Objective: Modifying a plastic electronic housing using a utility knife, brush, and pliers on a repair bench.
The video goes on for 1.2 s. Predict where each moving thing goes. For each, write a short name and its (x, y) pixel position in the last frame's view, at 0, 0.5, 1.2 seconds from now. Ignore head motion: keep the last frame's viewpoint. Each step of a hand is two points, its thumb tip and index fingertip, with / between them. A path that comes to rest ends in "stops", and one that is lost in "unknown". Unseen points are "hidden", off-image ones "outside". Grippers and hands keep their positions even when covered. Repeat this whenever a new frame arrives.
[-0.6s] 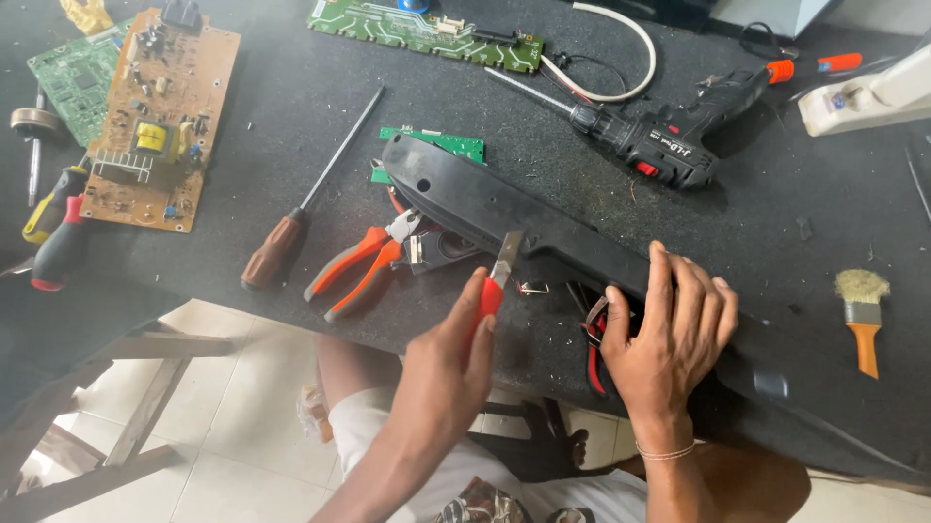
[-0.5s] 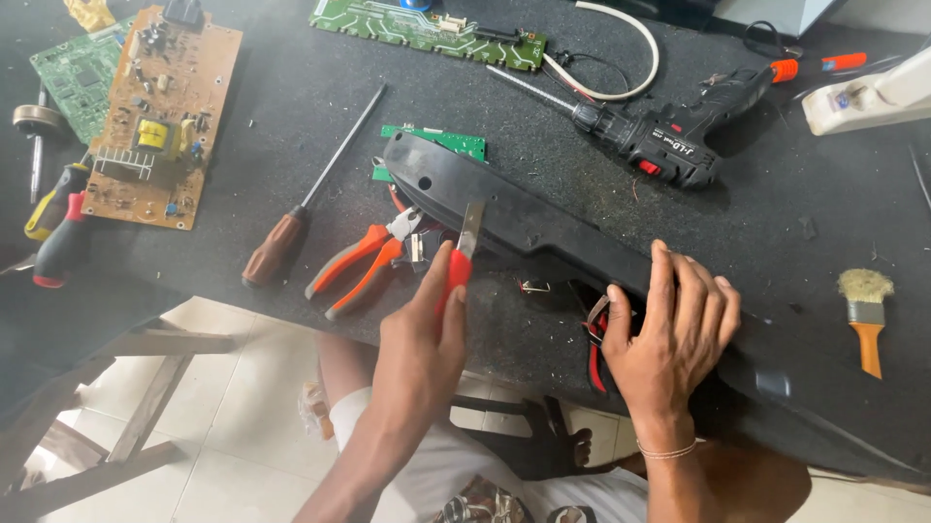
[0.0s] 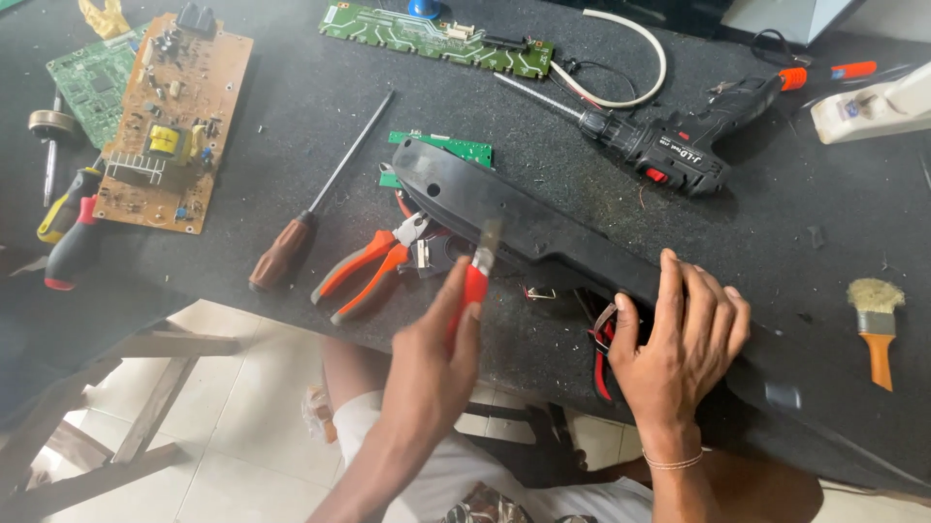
red utility knife: (477, 278) (492, 286) (518, 298)
left hand: (473, 311)/(466, 259) (486, 319)/(483, 266) (514, 336)/(508, 280)

